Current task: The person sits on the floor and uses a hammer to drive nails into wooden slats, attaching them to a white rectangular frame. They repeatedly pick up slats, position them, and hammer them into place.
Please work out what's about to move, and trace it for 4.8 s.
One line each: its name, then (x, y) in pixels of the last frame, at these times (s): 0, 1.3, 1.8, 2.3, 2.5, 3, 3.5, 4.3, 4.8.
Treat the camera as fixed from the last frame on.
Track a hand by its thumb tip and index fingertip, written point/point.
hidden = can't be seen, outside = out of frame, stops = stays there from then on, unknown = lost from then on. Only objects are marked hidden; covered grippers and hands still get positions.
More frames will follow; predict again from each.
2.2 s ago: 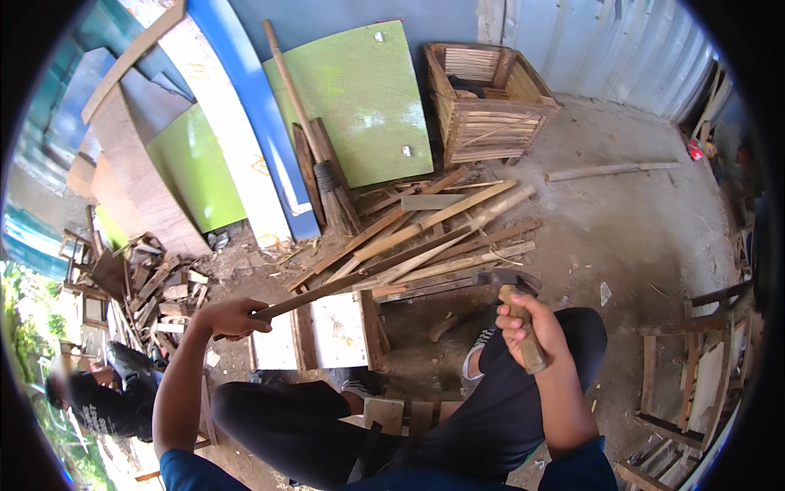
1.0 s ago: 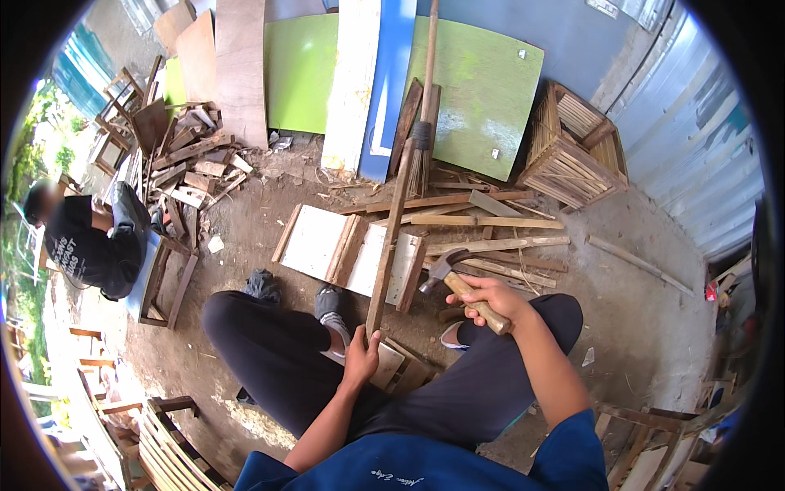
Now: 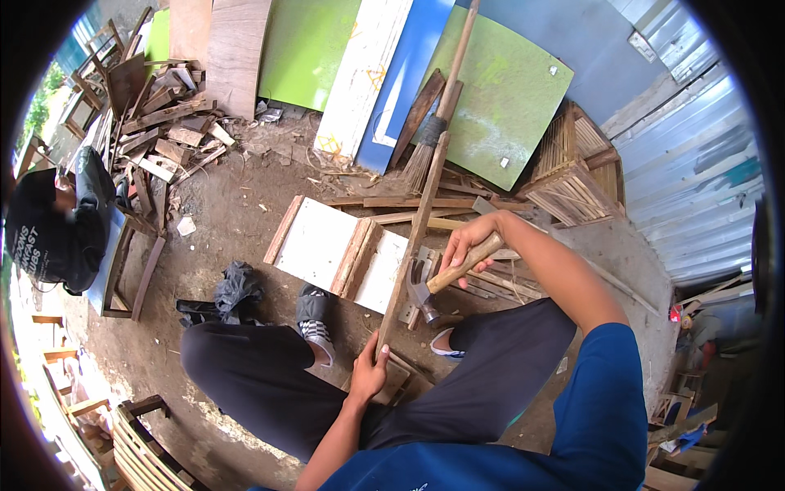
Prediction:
long wooden slat: (415, 243) (416, 241) (418, 240) (424, 245) (423, 244) (423, 239) (407, 236) (408, 264) (414, 263)
claw hammer with wooden handle: (454, 270) (458, 268) (459, 277) (465, 279) (461, 275) (458, 302) (487, 306) (508, 374) (513, 356)
left hand: (387, 345)/(375, 330) (392, 345)/(378, 327) (392, 350)/(379, 328) (397, 350)/(385, 328) (398, 350)/(386, 333) (412, 342)/(405, 332) (399, 339)/(387, 329) (328, 238)/(337, 227) (328, 235)/(343, 226)
right hand: (454, 268)/(441, 279) (458, 268)/(443, 271) (456, 277)/(443, 277) (473, 286)/(450, 281) (465, 281)/(452, 269) (449, 311)/(438, 297) (483, 323)/(480, 300) (518, 391)/(504, 366) (525, 378)/(515, 375)

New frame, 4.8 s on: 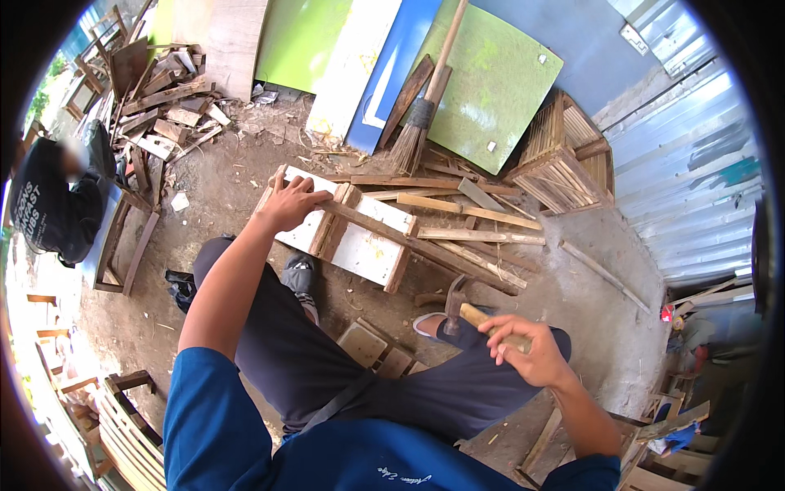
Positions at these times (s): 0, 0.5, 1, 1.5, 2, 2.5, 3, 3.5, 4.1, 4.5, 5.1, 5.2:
long wooden slat: (395, 236) (383, 229) (383, 242) (376, 239) (374, 237) (374, 238) (369, 240) (371, 253) (386, 258) (393, 232) (397, 228) (399, 227)
claw hammer with wooden handle: (488, 324) (475, 258) (453, 254) (428, 242) (419, 231) (420, 225) (432, 230) (457, 233) (499, 235) (532, 252) (518, 251) (513, 246)
left hand: (312, 205)/(327, 197) (327, 189)/(311, 192) (326, 198)/(316, 200) (325, 199)/(314, 201) (326, 199)/(315, 202) (323, 201)/(314, 202) (317, 202)/(308, 204) (312, 201)/(301, 205) (306, 201)/(301, 205) (311, 201)/(299, 210) (311, 208)/(299, 220) (311, 208)/(298, 220)
right hand: (501, 348)/(489, 343) (525, 220)/(514, 243) (463, 218)/(472, 248) (415, 193)/(436, 220) (389, 179)/(413, 205) (398, 173)/(422, 200) (444, 200)/(444, 229) (507, 210)/(497, 237) (561, 216)/(549, 231) (586, 234)/(571, 251) (553, 235)/(541, 253) (549, 232)/(537, 250)

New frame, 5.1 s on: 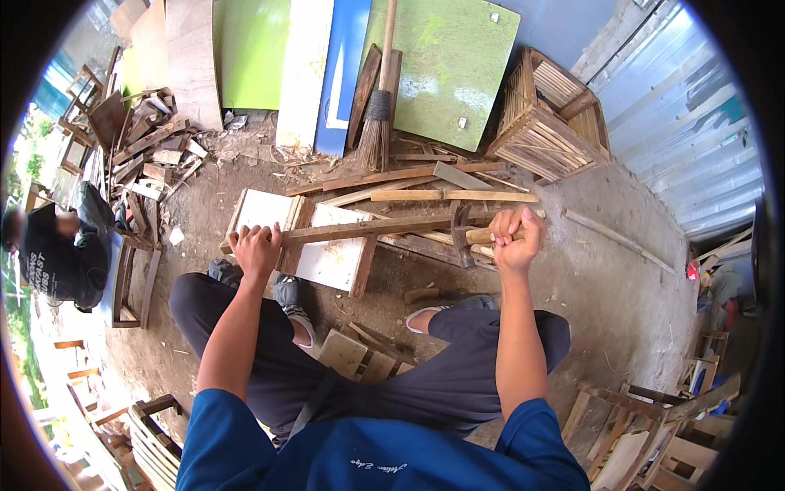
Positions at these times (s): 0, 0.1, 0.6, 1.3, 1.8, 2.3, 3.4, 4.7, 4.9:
long wooden slat: (365, 228) (368, 228) (365, 221) (349, 244) (339, 244) (337, 244) (340, 243) (362, 268) (360, 266)
claw hammer with wooden handle: (485, 234) (478, 229) (470, 245) (417, 253) (384, 234) (371, 225) (374, 210) (384, 249) (383, 250)
left hand: (276, 225)/(268, 238) (275, 225)/(267, 238) (273, 228)/(267, 240) (291, 229)/(283, 237) (296, 232)/(286, 239) (295, 233)/(285, 240) (295, 243)/(285, 252) (306, 269)/(275, 272) (304, 267)/(274, 271)
right hand: (524, 210)/(514, 232) (519, 207)/(508, 230) (498, 218)/(493, 241) (409, 212)/(424, 242) (348, 184)/(370, 211) (330, 173)/(353, 199) (345, 208)/(351, 217) (366, 296)/(388, 281) (366, 298)/(384, 285)

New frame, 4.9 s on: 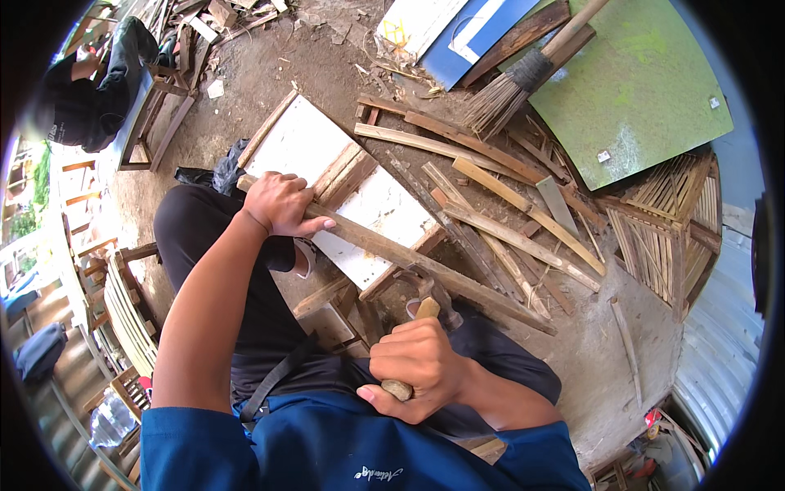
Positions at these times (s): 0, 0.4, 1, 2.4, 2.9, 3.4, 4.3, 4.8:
long wooden slat: (395, 253) (395, 256) (403, 245) (397, 214) (420, 223) (443, 205) (454, 207) (455, 208)
claw hammer with wooden handle: (421, 329) (424, 336) (428, 337) (439, 316) (463, 292) (469, 279) (434, 312) (430, 315)
left hand: (330, 224)/(295, 204) (327, 222)/(293, 202) (332, 217)/(300, 198) (354, 196)/(312, 194) (347, 248)/(320, 231) (370, 298)/(364, 296) (374, 313)/(374, 319) (379, 314)/(377, 318)
right hand: (364, 387)/(393, 378) (378, 403)/(405, 394) (387, 398)/(413, 391) (499, 321)/(475, 330) (547, 279)/(516, 298) (560, 263)/(525, 282) (511, 330)/(472, 326) (501, 347)/(468, 338)

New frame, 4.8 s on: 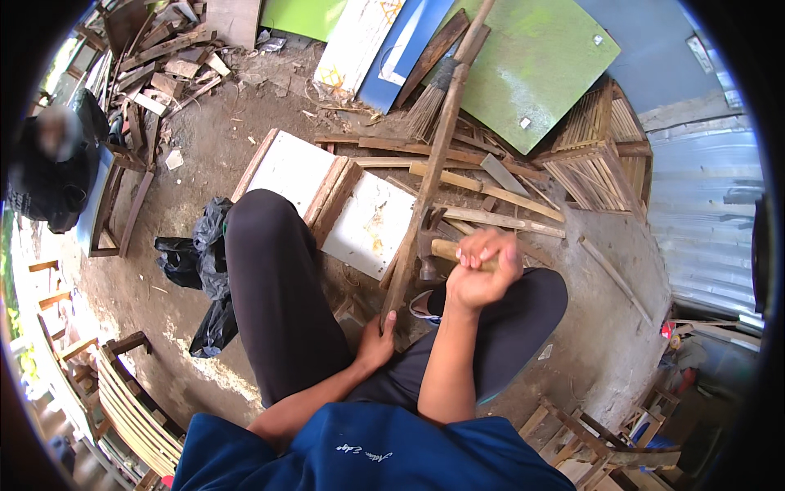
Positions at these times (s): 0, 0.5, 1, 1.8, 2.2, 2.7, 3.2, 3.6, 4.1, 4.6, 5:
long wooden slat: (426, 199) (425, 191) (431, 183) (444, 212) (444, 199) (421, 197) (432, 198) (476, 207) (487, 214) (495, 214) (419, 179)
claw hammer with wooden handle: (454, 250) (463, 209) (468, 239) (468, 226) (490, 233) (456, 234) (474, 257) (470, 287) (469, 297) (471, 308) (487, 259)
left hand: (394, 310)/(391, 322) (394, 297)/(391, 313) (396, 296)/(397, 315) (411, 299)/(403, 305) (409, 302)/(403, 307) (394, 302)/(389, 313) (399, 308)/(394, 318) (406, 320)/(395, 325) (405, 332)/(389, 332) (403, 327)/(388, 328) (395, 314)/(397, 323)
right hand: (516, 244)/(489, 257) (510, 135)/(500, 166) (508, 211)/(491, 225) (483, 229)/(502, 203) (499, 251)/(522, 226) (467, 249)/(491, 227) (480, 276)/(486, 281) (469, 291)/(492, 316) (464, 304)/(486, 329) (470, 316)/(489, 345) (474, 266)/(479, 296)

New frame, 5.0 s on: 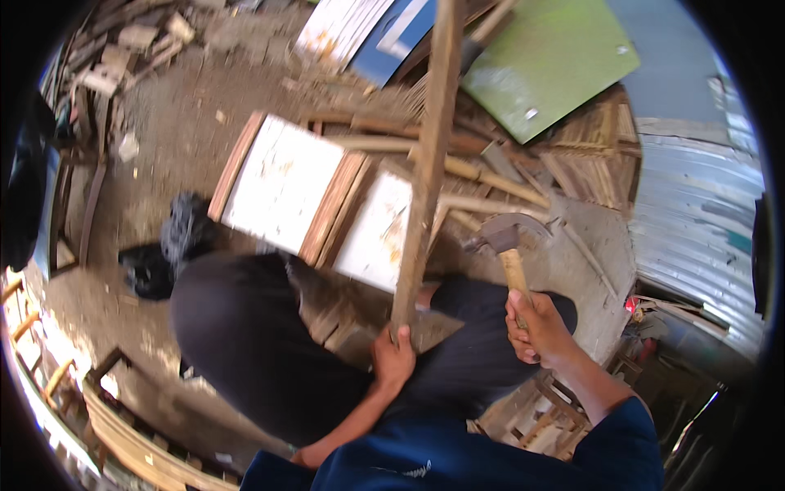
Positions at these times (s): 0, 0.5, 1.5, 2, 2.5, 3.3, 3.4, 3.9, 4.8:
long wooden slat: (428, 172) (396, 177) (406, 177) (425, 173) (456, 179) (475, 219) (474, 217) (456, 209) (436, 193)
claw hammer with wooden handle: (518, 280) (480, 259) (538, 259) (480, 289) (470, 328) (489, 343) (493, 341) (484, 307) (434, 287)
left hand: (407, 320)/(404, 325) (389, 301)/(384, 317) (375, 294)/(368, 315) (377, 297)/(355, 297) (358, 299)/(338, 295) (344, 309)/(317, 302) (342, 308)/(316, 302) (351, 299)/(319, 302) (373, 289)/(350, 295)
right hand: (506, 288)/(507, 315) (481, 253)/(468, 267) (518, 285)/(509, 265) (478, 316)/(467, 280) (484, 344)/(452, 321) (506, 357)/(474, 339) (509, 356)/(479, 338) (494, 330)/(468, 304) (434, 311)/(435, 271)

